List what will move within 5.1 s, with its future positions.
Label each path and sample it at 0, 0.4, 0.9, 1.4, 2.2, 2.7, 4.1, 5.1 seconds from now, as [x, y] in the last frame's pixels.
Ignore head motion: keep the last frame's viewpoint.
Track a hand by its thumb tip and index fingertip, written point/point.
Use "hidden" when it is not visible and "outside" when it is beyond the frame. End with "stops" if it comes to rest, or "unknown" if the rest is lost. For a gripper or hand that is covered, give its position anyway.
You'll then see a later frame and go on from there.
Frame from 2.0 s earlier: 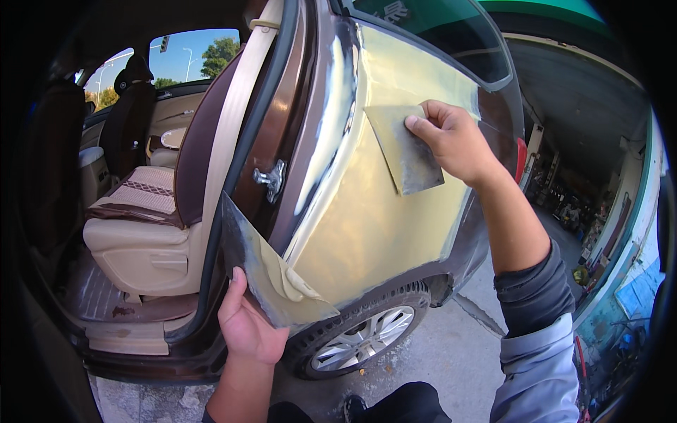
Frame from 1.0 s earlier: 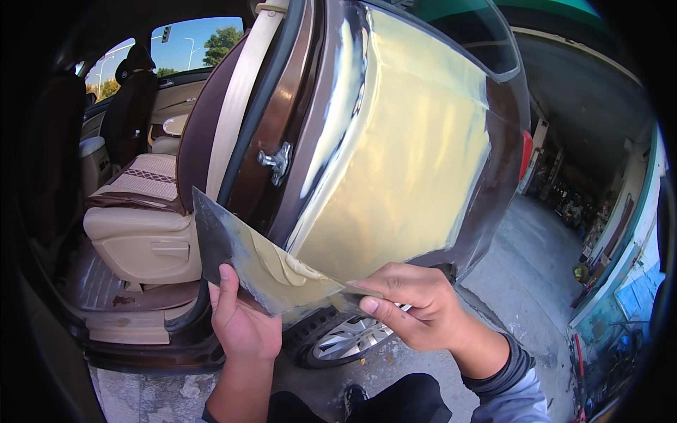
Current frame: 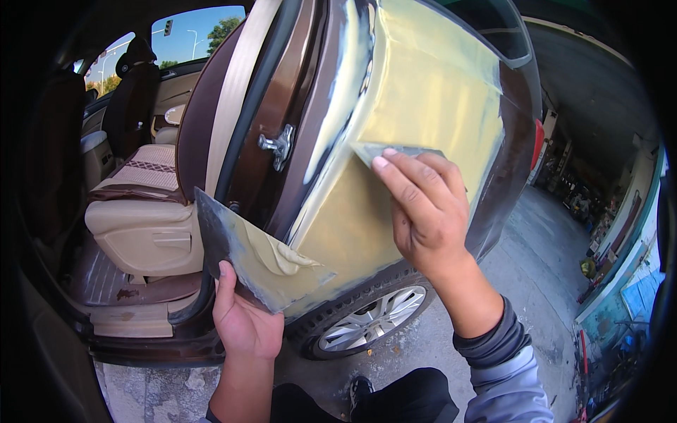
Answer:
small metal putty spreader: [400, 162] [372, 217] [374, 328] [397, 280] [334, 357] [365, 242] [357, 373] [322, 379]
large metal scraper with putty: [259, 267] [263, 273] [293, 324] [271, 324] [315, 361] [253, 344] [268, 351] [280, 380]
right hand: [397, 190]/[380, 160] [380, 243]/[370, 211] [379, 307]/[366, 283] [428, 277]/[421, 251] [339, 344]/[321, 341] [377, 232]/[375, 225] [368, 367]/[362, 359] [330, 394]/[312, 387]

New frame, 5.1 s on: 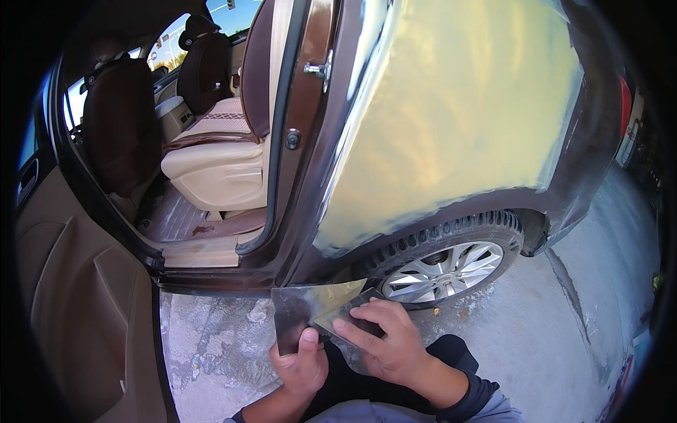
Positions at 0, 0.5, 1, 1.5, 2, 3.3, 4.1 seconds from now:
small metal putty spreader: [354, 319] [360, 328] [420, 310] [433, 308] [446, 309] [425, 291] [463, 297]
large metal scraper with putty: [310, 310] [297, 327] [307, 305] [373, 326] [352, 314] [388, 336] [330, 303]
left hand: [311, 335]/[302, 306] [302, 356]/[278, 325] [296, 325]/[282, 297] [370, 347]/[371, 336] [334, 321]/[326, 290] [355, 324]/[392, 326] [299, 311]/[306, 284]
right hand: [361, 339]/[336, 323] [382, 336]/[373, 320] [424, 316]/[417, 294] [444, 307]/[442, 284] [465, 321]/[453, 291] [439, 262]/[419, 259] [507, 319]/[498, 288]

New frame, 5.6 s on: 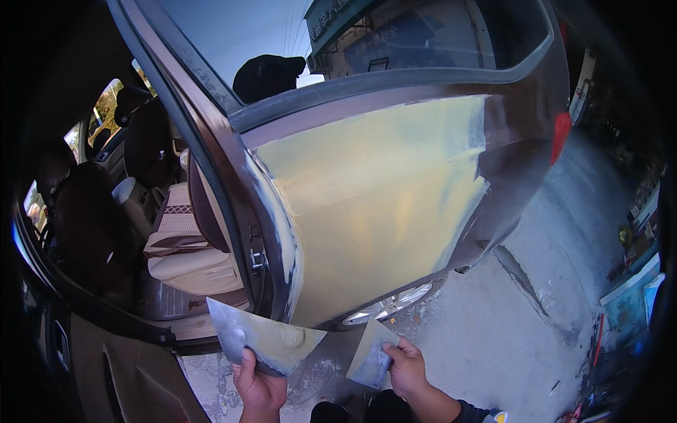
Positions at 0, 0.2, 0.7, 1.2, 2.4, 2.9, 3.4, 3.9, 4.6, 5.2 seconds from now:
small metal putty spreader: [372, 354] [378, 361] outside outside outside outside [368, 275] [360, 223] [355, 225] [353, 225]
large metal scraper with putty: [262, 337] [246, 351] [111, 406] outside outside outside outside outside outside outside
left hand: [241, 351]/[246, 329] [236, 377]/[219, 341] outside/[91, 376] outside/[111, 376] outside/[204, 408] outside outside outside outside outside
right hand: [383, 346]/[378, 335] [376, 374]/[371, 347] outside outside outside outside/[395, 411] [386, 296]/[359, 270] [361, 249]/[320, 228] [356, 248]/[318, 230] [354, 250]/[316, 231]

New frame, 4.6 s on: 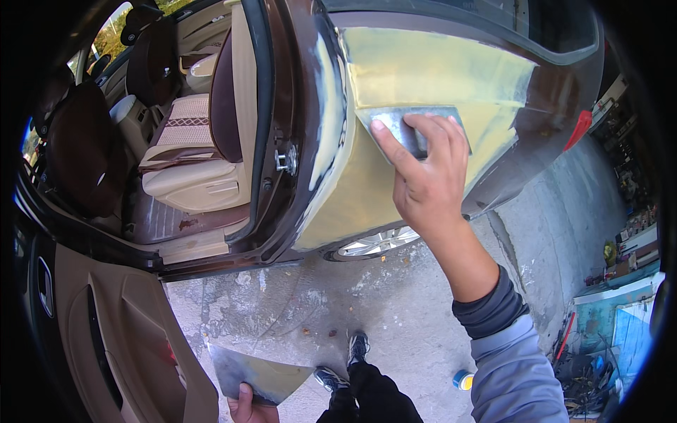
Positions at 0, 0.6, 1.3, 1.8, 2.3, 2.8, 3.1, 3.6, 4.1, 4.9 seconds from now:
small metal putty spreader: [413, 131] [409, 131] [409, 127] [409, 122] [408, 119] [405, 132] [403, 143] [394, 165] [384, 184] [363, 209]
right hand: [405, 156]/[377, 127] [402, 158]/[371, 130] [404, 152]/[372, 123] [407, 148]/[373, 117] [405, 144]/[371, 115] [403, 159]/[371, 129] [399, 165]/[367, 138] [388, 187]/[362, 161] [374, 202]/[354, 179] [354, 225]/[332, 205]

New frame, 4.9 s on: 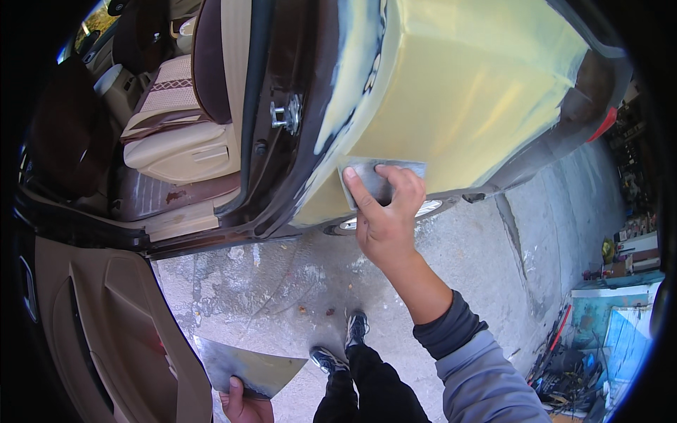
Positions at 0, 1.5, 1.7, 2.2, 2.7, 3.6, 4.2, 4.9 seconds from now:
small metal putty spreader: [382, 182] [440, 286] [470, 248] [508, 83] [497, 80] [457, 140] [420, 180] [490, 77]
large metal scraper with putty: [244, 368] [348, 277] [373, 298] [283, 298] [294, 300] [277, 305] [270, 310] [278, 311]
left hand: [232, 380]/[224, 360] [341, 304]/[322, 268] [347, 310]/[363, 296] [270, 315]/[260, 287] [280, 316]/[270, 288] [261, 319]/[254, 296] [258, 324]/[249, 301] [264, 326]/[256, 302]
right hand: [368, 201]/[344, 175] [444, 278]/[445, 246] [499, 221]/[488, 196] [498, 111]/[481, 66] [488, 110]/[463, 68] [446, 163]/[428, 130] [409, 201]/[392, 177] [483, 104]/[461, 57]

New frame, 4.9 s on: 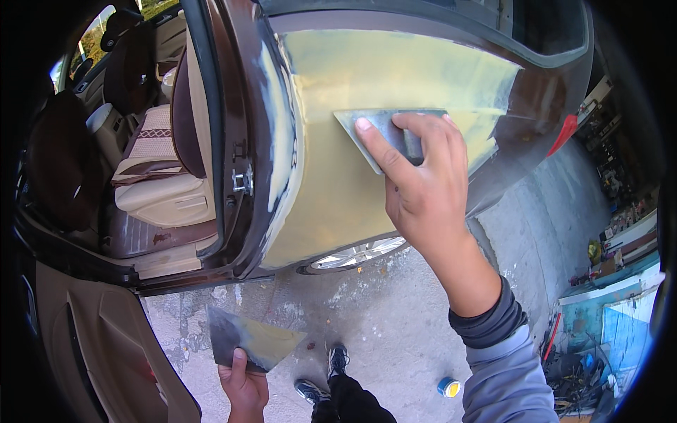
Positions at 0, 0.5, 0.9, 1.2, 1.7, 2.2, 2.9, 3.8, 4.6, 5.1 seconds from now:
small metal putty spreader: [394, 136] [382, 148] [370, 184] [361, 208] [369, 227] [445, 138] [429, 146] [394, 209] [452, 137] [439, 142]
large metal scraper with putty: [250, 339] [250, 339] [248, 339] [246, 339] [247, 341] [259, 336] [266, 332] stops
right hand: [392, 160]/[360, 128] [380, 172]/[344, 146] [366, 206]/[335, 183] [358, 230]/[331, 211] [366, 251]/[339, 235] [443, 160]/[423, 128] [424, 167]/[399, 142] [389, 228]/[367, 215] [451, 159]/[433, 129] [440, 163]/[416, 137]

